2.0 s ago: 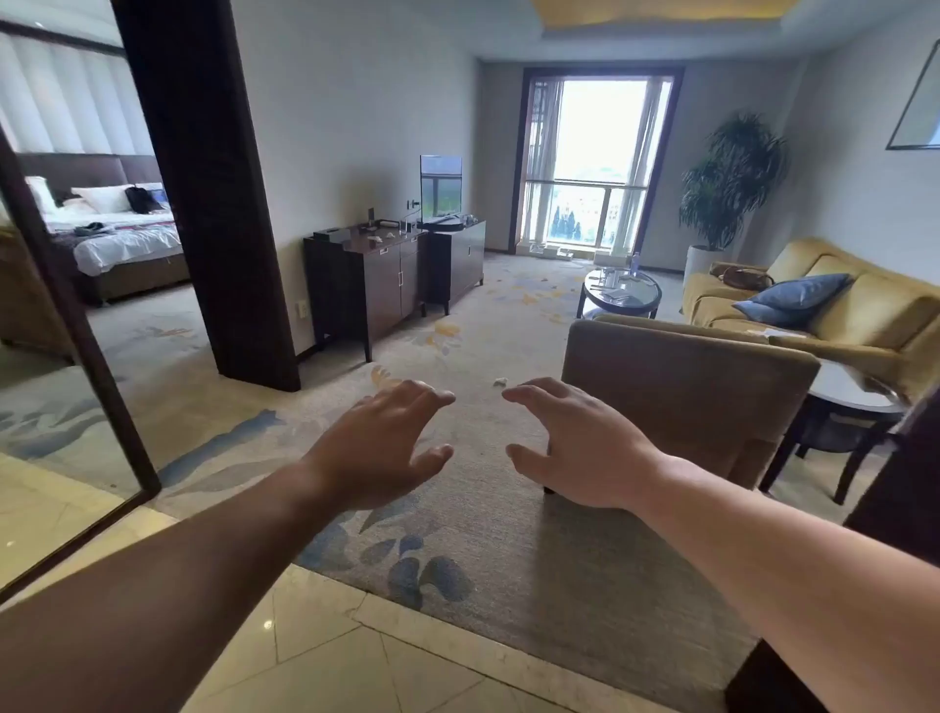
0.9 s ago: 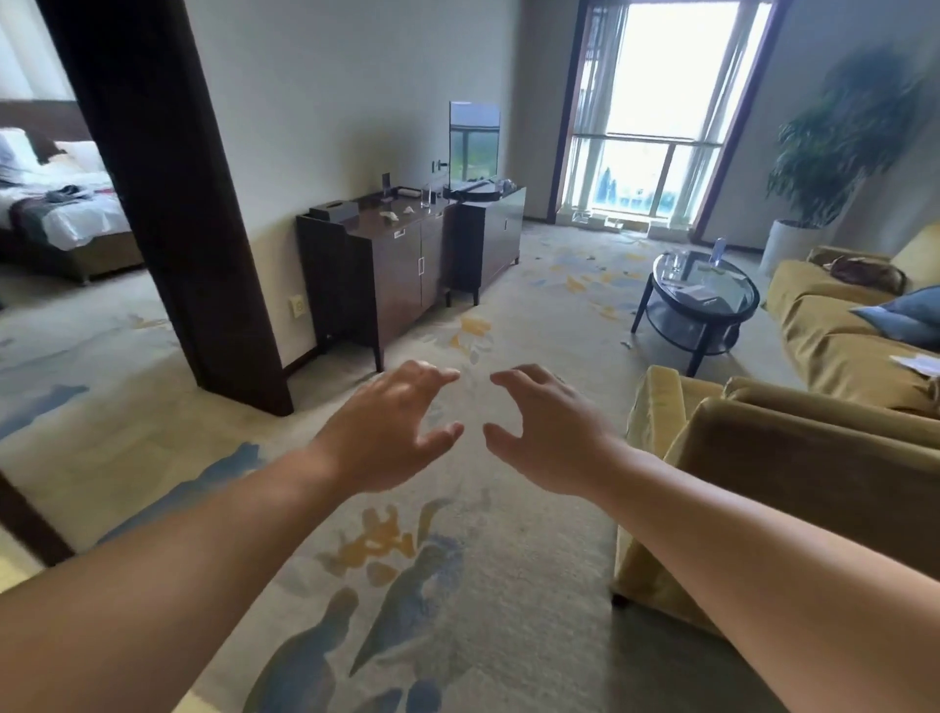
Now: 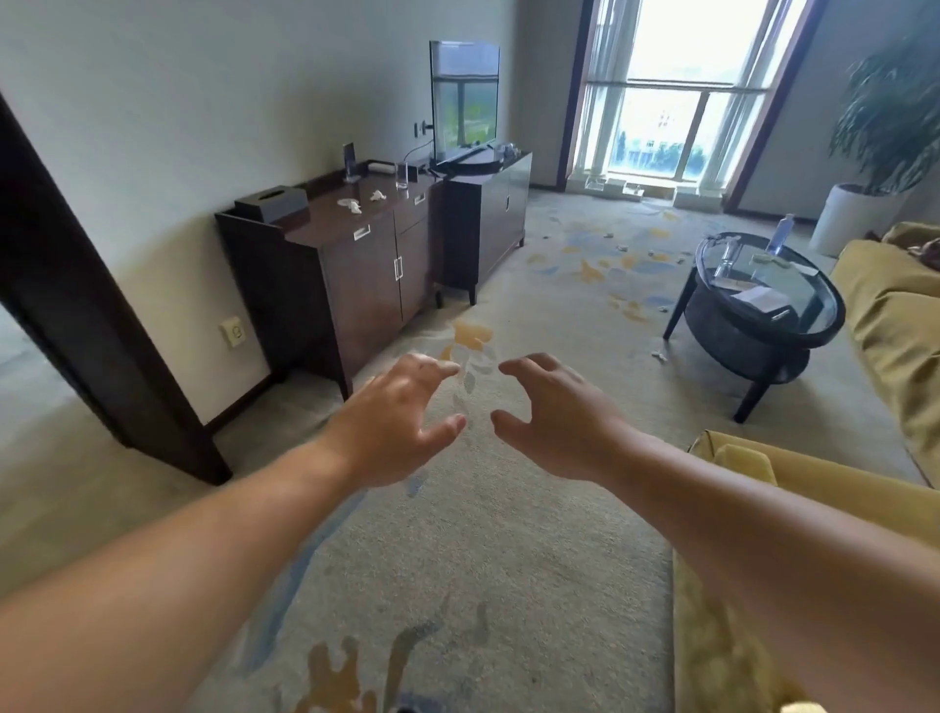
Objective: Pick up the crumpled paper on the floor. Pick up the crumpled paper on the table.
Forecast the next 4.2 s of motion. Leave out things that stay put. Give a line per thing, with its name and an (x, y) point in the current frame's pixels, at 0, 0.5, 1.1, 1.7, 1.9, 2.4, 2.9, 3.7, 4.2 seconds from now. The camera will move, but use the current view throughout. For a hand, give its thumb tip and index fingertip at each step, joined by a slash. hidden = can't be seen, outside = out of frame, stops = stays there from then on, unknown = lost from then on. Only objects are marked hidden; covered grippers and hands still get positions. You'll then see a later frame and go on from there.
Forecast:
left hand: (466, 411)/(461, 356) (503, 260)/(505, 232) (567, 225)/(568, 211) (574, 285)/(577, 280) (572, 329)/(575, 324) (555, 417)/(556, 413) (552, 427)/(554, 425) (526, 225)/(520, 223) (461, 146)/(453, 138)
right hand: (488, 404)/(496, 350) (506, 259)/(519, 234) (570, 220)/(578, 207) (571, 289)/(582, 287) (572, 337)/(580, 336) (558, 431)/(563, 428) (558, 452)/(556, 452) (537, 231)/(529, 228) (481, 144)/(466, 139)

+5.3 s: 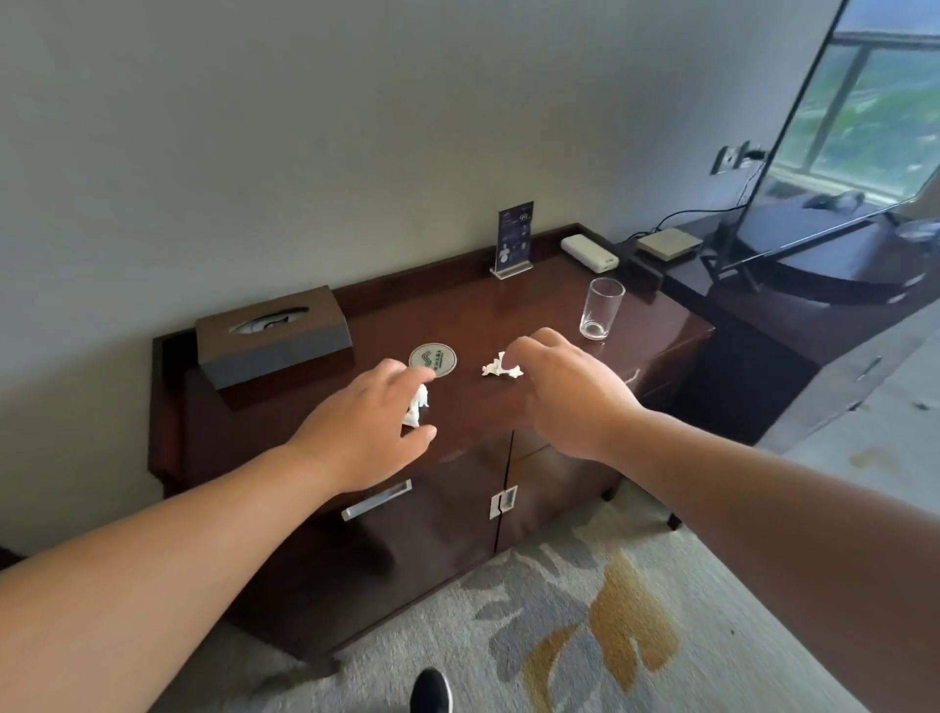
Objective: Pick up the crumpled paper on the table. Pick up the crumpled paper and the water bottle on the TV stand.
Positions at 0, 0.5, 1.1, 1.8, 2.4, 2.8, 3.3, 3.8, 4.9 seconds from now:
crumpled white paper: (416, 406) (416, 406) (445, 378) (481, 343) (689, 352) (907, 411) outside outside outside
crumpled white paper: (501, 368) (501, 368) (501, 368) (512, 356) (737, 371) outside outside outside outside
left hand: (437, 417)/(435, 364) (425, 404)/(431, 372) (425, 372)/(431, 380) (481, 338)/(481, 344) (677, 344)/(700, 346) (901, 388)/(910, 404) outside outside outside
right hand: (535, 376)/(500, 353) (497, 353)/(474, 342) (491, 360)/(490, 347) (524, 353)/(515, 345) (747, 390)/(731, 362) outside outside outside outside

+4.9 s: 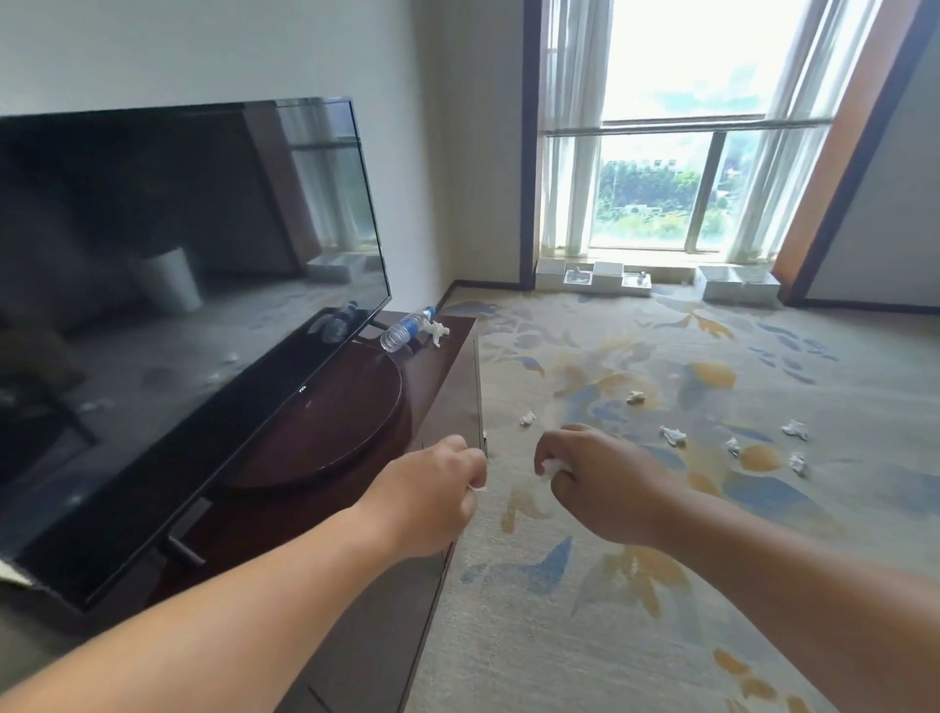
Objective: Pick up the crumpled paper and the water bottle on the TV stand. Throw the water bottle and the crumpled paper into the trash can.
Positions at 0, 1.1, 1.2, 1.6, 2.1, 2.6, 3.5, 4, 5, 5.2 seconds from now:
crumpled white paper: (479, 487) (474, 274) hidden hidden hidden hidden hidden hidden hidden hidden
crumpled white paper: (554, 468) (481, 278) (478, 272) (459, 281) hidden hidden hidden hidden hidden hidden
crumpled white tissue: (435, 332) (435, 332) (435, 332) (435, 332) (435, 332) (441, 322) (511, 218) (488, 212) (442, 224) (433, 234)
clear water bottle with light blue cap: (407, 331) (407, 331) (407, 331) (407, 331) (415, 330) (422, 341) (451, 257) (433, 252) (402, 274) (395, 285)
left hand: (471, 476)/(481, 482) (485, 272)/(484, 256) (477, 272)/(477, 259) (430, 288)/(426, 274) (417, 312)/(408, 297) (424, 324)/(412, 302) (476, 223)/(455, 215) (458, 217)/(438, 210) (429, 229)/(410, 228) (420, 238)/(401, 238)
right hand: (559, 458)/(532, 459) (474, 282)/(469, 273) (478, 274)/(470, 268) (459, 280)/(453, 282) (429, 328)/(433, 317) (449, 318)/(441, 318) (507, 213)/(508, 221) (490, 210)/(481, 210) (444, 220)/(434, 222) (433, 230)/(425, 232)

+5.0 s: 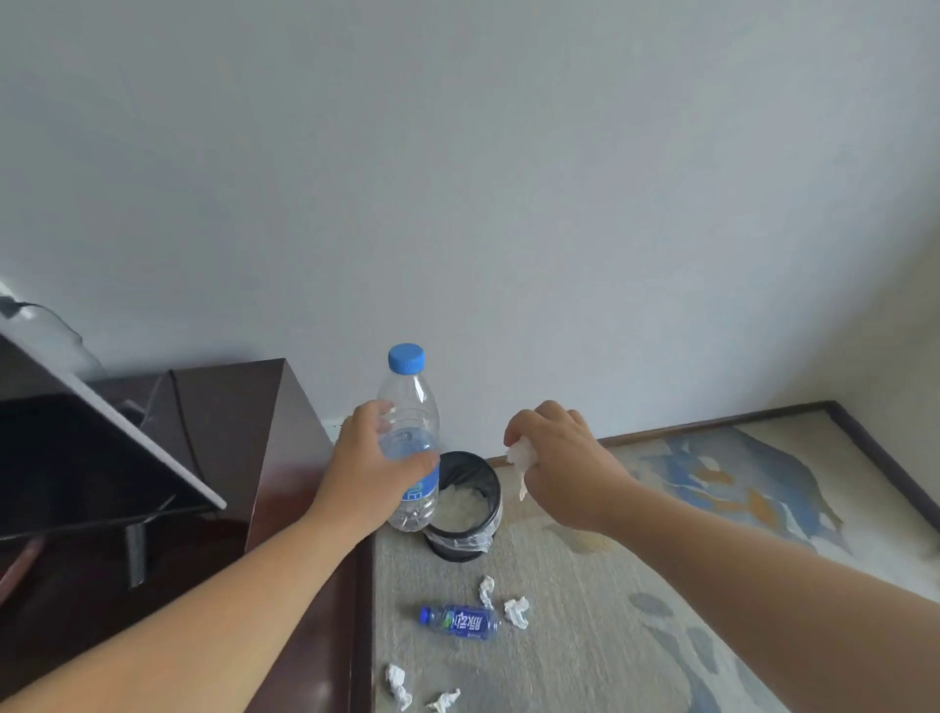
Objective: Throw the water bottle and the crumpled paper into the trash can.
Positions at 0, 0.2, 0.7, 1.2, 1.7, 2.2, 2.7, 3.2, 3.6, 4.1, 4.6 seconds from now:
crumpled white tissue: (521, 459) (491, 447) (473, 443) (466, 461) hidden hidden hidden hidden hidden hidden hidden
clear water bottle with light blue cap: (408, 438) (403, 436) (426, 465) (430, 485) (456, 497) stops
crumpled white paper: (398, 685) (398, 685) (398, 685) (398, 685) (398, 685) (398, 685) (398, 685) (398, 685) (393, 673) (441, 685) (467, 647)
crumpled white paper: (444, 700) (444, 700) (444, 700) (444, 700) (444, 700) (444, 700) (444, 700) (444, 700) (444, 700) (455, 706) (472, 664)
left hand: (434, 451)/(397, 401) (420, 438)/(386, 397) (443, 446)/(417, 423) (449, 469)/(424, 451) (439, 477)/(405, 464) (423, 543)/(395, 525) (429, 644)/(401, 627) (423, 659)/(404, 653) (406, 690)/(401, 676) (445, 711)/(443, 691) (465, 668)/(466, 661)
right hand: (537, 456)/(503, 431) (505, 437)/(474, 426) (487, 438)/(465, 426) (474, 461)/(459, 443) (464, 463)/(458, 441) (458, 517)/(452, 488) (476, 617)/(468, 586) (473, 638)/(463, 612) (474, 634)/(466, 609) (480, 629)/(473, 603) (511, 620)/(498, 592)

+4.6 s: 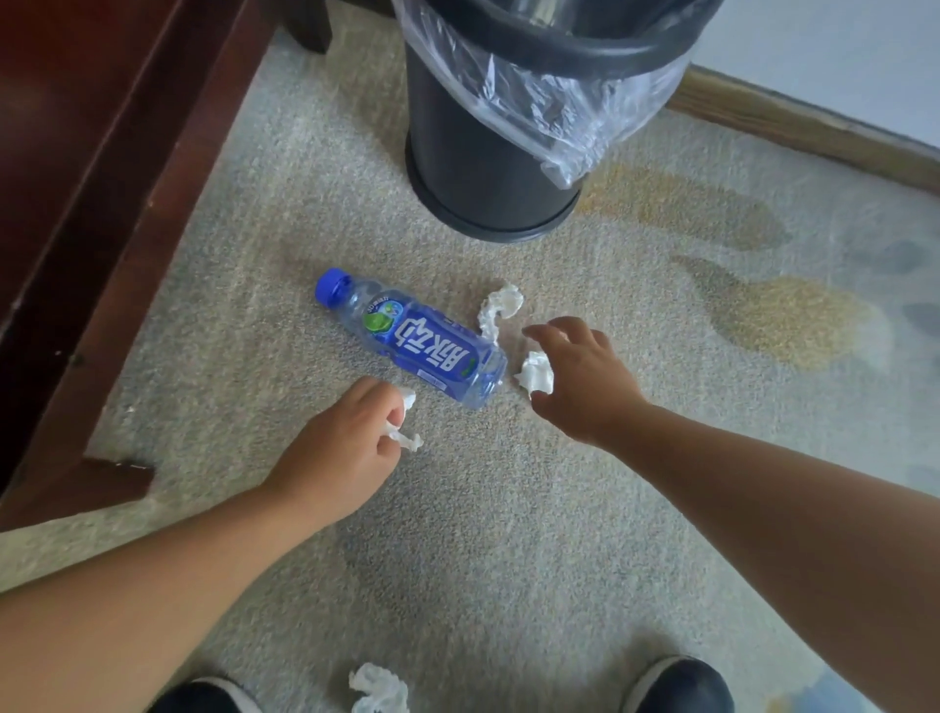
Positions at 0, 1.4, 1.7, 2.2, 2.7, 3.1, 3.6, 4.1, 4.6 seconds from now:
drink bottle with dark blue label: (417, 338) (417, 338) (417, 338) (417, 338) (412, 324) (497, 30) outside outside outside
crumpled white paper: (405, 398) (418, 338) (398, 352) (330, 336) (303, 332) outside outside outside hidden
crumpled white paper: (535, 373) (461, 367) hidden hidden hidden hidden hidden hidden hidden
crumpled white paper: (499, 310) (475, 330) (411, 317) hidden hidden hidden hidden hidden hidden
left hand: (382, 437)/(389, 423) (417, 365)/(430, 299) (441, 374)/(420, 286) (333, 347)/(335, 330) (347, 332)/(309, 341) outside/(298, 46) outside outside outside
right hand: (533, 393)/(529, 325) (464, 337)/(468, 317) (391, 347)/(400, 333) (381, 362)/(417, 277) (392, 367)/(431, 294) (437, 148)/(521, 17) outside outside outside

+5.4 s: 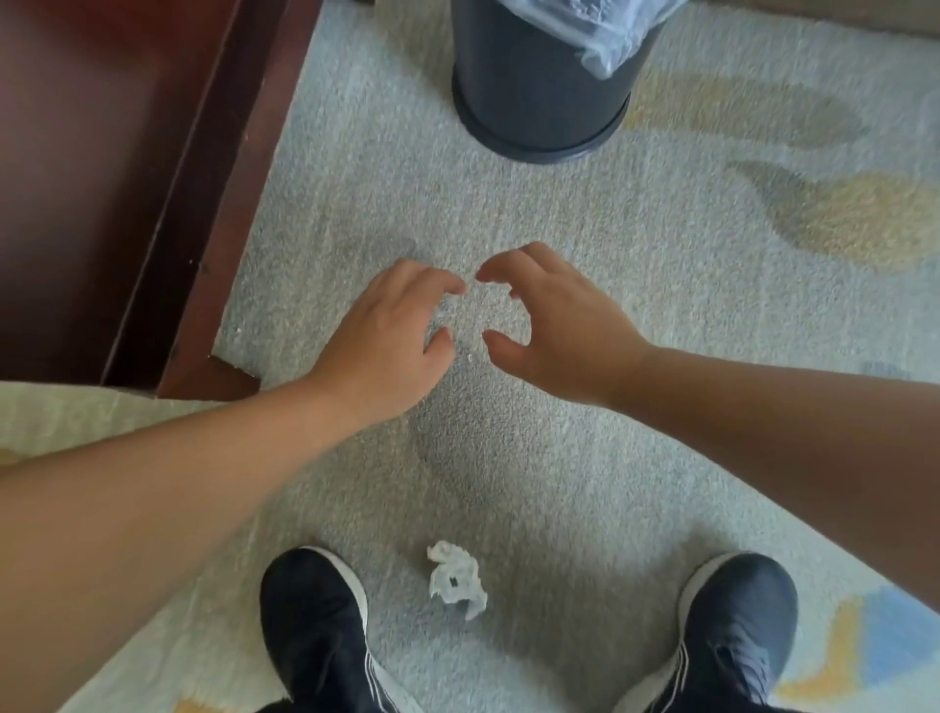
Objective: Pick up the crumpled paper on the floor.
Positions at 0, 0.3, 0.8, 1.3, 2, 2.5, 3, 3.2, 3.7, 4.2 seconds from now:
crumpled white paper: (457, 578) (457, 578) (457, 578) (457, 578) (472, 636) outside outside hidden hidden hidden
left hand: (447, 326)/(461, 284) (441, 303)/(462, 244) unknown
right hand: (480, 332)/(477, 272) (489, 330)/(493, 238) unknown

